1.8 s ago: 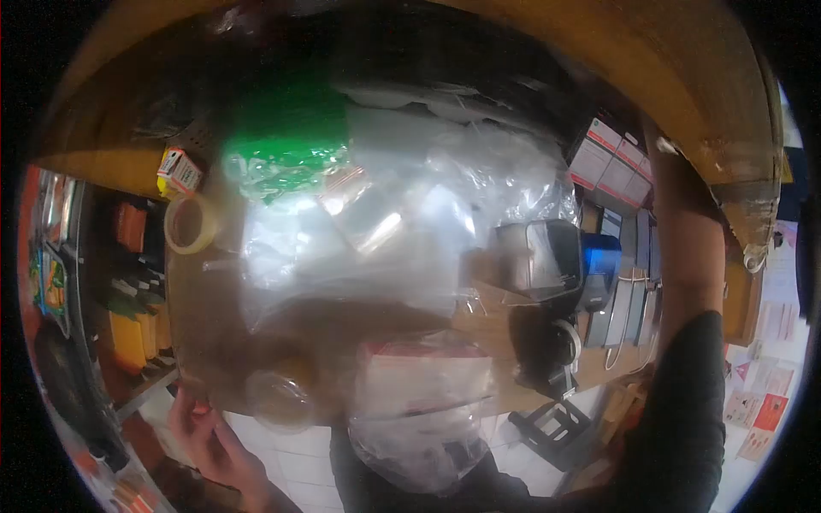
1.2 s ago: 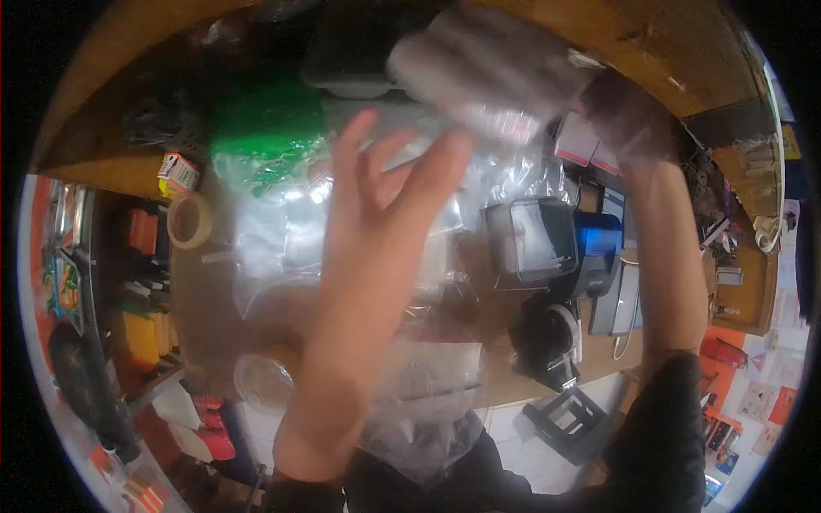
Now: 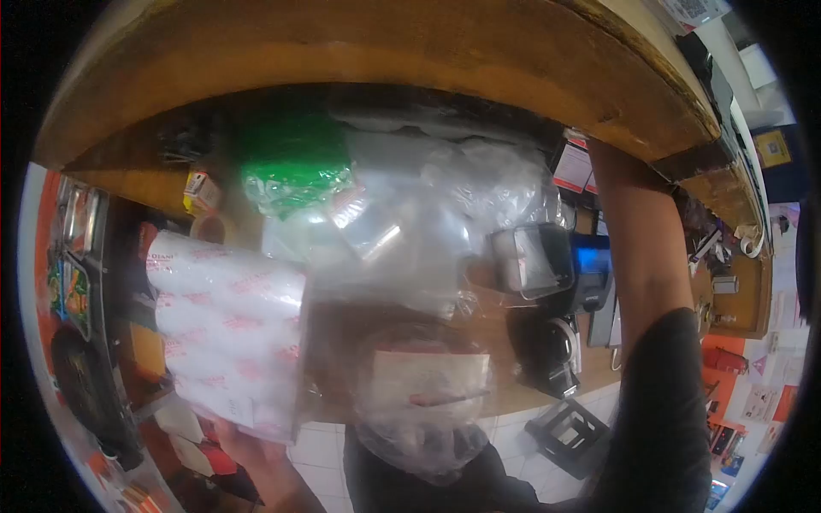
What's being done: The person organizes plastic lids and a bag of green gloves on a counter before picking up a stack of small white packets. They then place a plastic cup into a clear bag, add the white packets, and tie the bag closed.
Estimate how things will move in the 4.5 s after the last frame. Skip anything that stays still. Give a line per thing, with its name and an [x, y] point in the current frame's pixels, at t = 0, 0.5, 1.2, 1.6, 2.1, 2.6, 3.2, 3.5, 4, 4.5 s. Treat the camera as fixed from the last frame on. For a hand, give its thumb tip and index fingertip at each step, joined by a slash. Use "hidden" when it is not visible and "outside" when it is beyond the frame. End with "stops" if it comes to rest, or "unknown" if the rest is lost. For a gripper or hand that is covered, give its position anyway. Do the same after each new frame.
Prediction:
wrapped pack of white paper rolls: [231, 331] [457, 409] [715, 253] hidden hidden hidden hidden hidden hidden hidden
small clear plastic bag: hidden hidden hidden hidden hidden [697, 237] [690, 377] [689, 428] [618, 498] [632, 479]
left hand: [217, 420]/[218, 364] [320, 429]/[327, 375] [640, 363]/[629, 328] [642, 343]/[620, 319] [673, 333]/[650, 317] [661, 341]/[642, 324] [695, 392]/[700, 362] [666, 444]/[669, 434] [632, 504]/[631, 487] [636, 488]/[635, 478]
right hand: [559, 67]/[567, 61] [562, 396]/[532, 298] [730, 249]/[727, 241] [705, 213]/[706, 209] [661, 194]/[665, 191] [706, 247]/[700, 241] [692, 376]/[683, 359] [698, 444]/[706, 410] [627, 484]/[623, 476] [647, 459]/[654, 444]

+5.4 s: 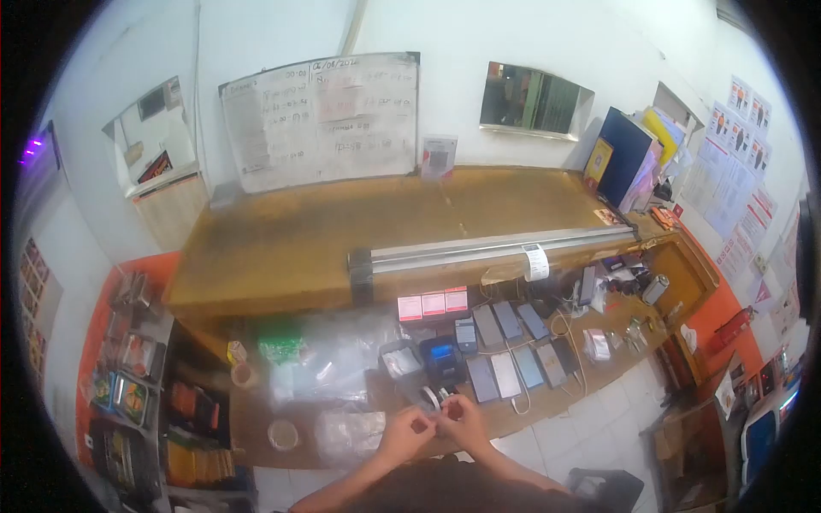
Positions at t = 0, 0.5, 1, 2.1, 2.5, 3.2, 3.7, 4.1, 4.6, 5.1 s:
small clear plastic bag: [435, 426] [429, 420] [427, 426] [416, 407] [424, 412] [449, 414] [466, 406] [437, 417] [335, 448] [247, 438]
left hand: [434, 425]/[427, 424] [422, 410]/[414, 411] [409, 428]/[415, 415] [412, 419]/[421, 416] [412, 419]/[419, 417] [434, 407]/[438, 402] [446, 409]/[441, 419] [419, 418]/[414, 425] [309, 445]/[308, 437] [240, 441]/[236, 436]
right hand: [439, 412]/[444, 409] [435, 414]/[447, 418] [432, 429]/[439, 427] [427, 417]/[429, 414] [443, 421]/[443, 419] [477, 416]/[482, 416] [480, 399]/[486, 399] [449, 397]/[461, 402] [342, 427]/[350, 423] [275, 444]/[264, 414]

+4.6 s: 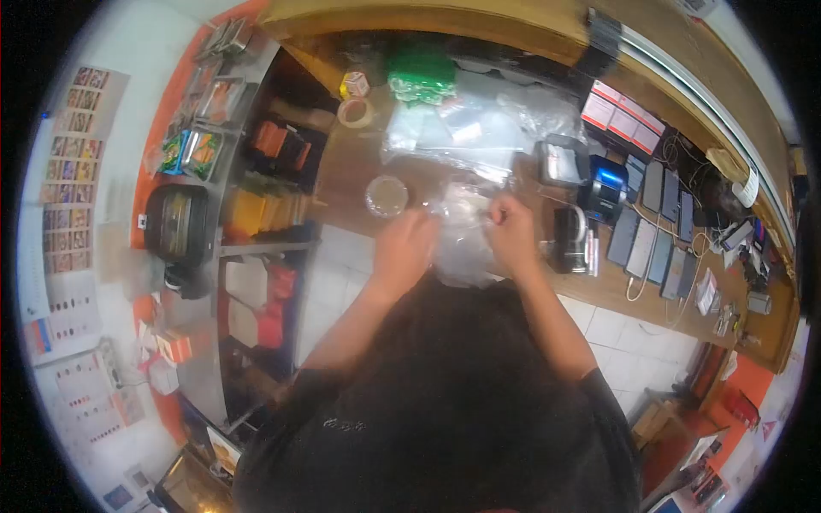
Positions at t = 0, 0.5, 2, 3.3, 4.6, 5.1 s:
small clear plastic bag: [462, 249] [336, 196] [317, 175] [301, 177] [505, 272] [501, 225]
lidded plastic drink cup: [386, 196] [380, 192] [335, 178] [312, 175] [503, 269] [470, 227]
left hand: [429, 233]/[434, 223] [325, 199]/[321, 192] [311, 196]/[312, 192] [299, 192]/[297, 178] [451, 233]/[462, 220] [406, 207]/[415, 189]
right hand: [480, 219]/[495, 220] [371, 211]/[372, 168] [329, 192]/[333, 161] [307, 196]/[308, 190] [556, 276]/[542, 254] [505, 212]/[499, 200]

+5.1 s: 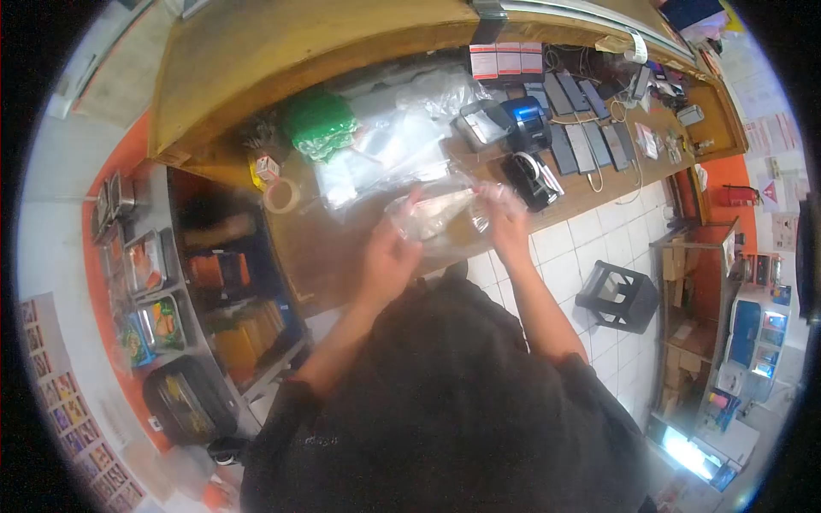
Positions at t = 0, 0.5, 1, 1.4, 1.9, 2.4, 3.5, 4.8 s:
small clear plastic bag: [494, 205] [440, 210] hidden hidden hidden hidden hidden hidden
clear carrier bag with white food box: [439, 215] [454, 207] [463, 209] [460, 213] [483, 207] [496, 210] [475, 213] [485, 215]
left hand: [419, 243]/[416, 223] [421, 238]/[429, 201] [439, 238]/[428, 235] [403, 246]/[393, 210] [466, 235]/[460, 217] [461, 216]/[449, 205] [483, 214]/[482, 200] [482, 216]/[470, 191]
right hand: [491, 194]/[478, 188] [442, 191]/[432, 186] [454, 208]/[453, 193] [455, 213]/[452, 206] [457, 222]/[461, 201] [546, 224]/[546, 188] [488, 194]/[479, 181] [507, 199]/[502, 197]

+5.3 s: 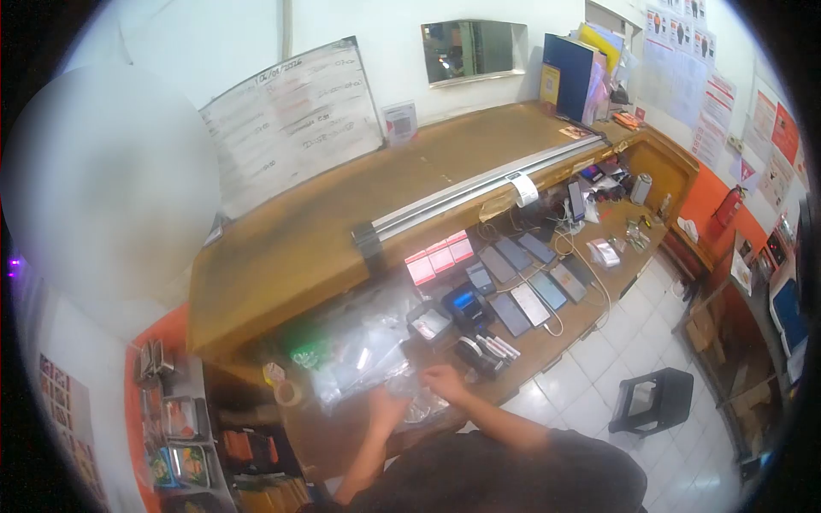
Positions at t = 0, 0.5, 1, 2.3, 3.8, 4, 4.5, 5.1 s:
left hand: [411, 394]/[399, 381] [407, 392]/[400, 387] [402, 389]/[395, 385] [394, 404]/[396, 401] [403, 402]/[404, 395] [403, 403]/[403, 397] stops
right hand: [421, 376]/[417, 375] [403, 384]/[396, 376] [404, 409]/[397, 390] [406, 389]/[402, 382] [411, 393]/[409, 381] [412, 396]/[407, 385] [408, 397]/[407, 389] [411, 406]/[412, 403]

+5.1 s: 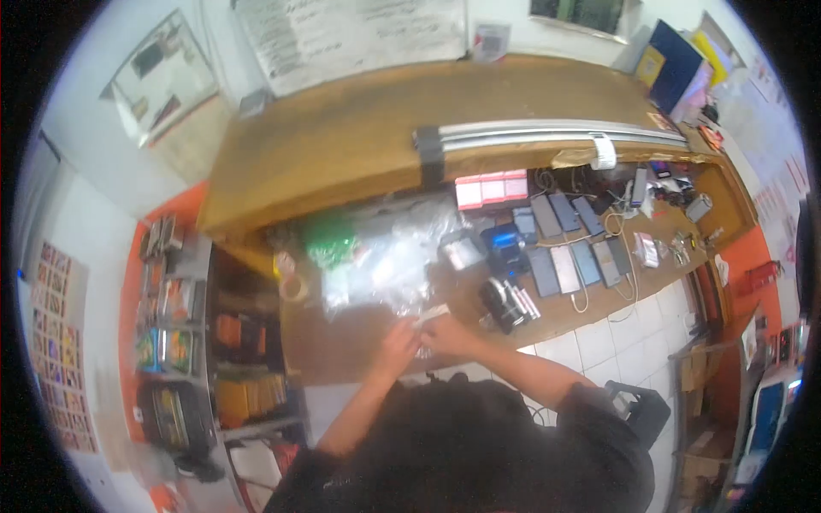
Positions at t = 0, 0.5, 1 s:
left hand: [418, 338]/[417, 333] [418, 346]/[411, 343] [400, 338]/[389, 325]

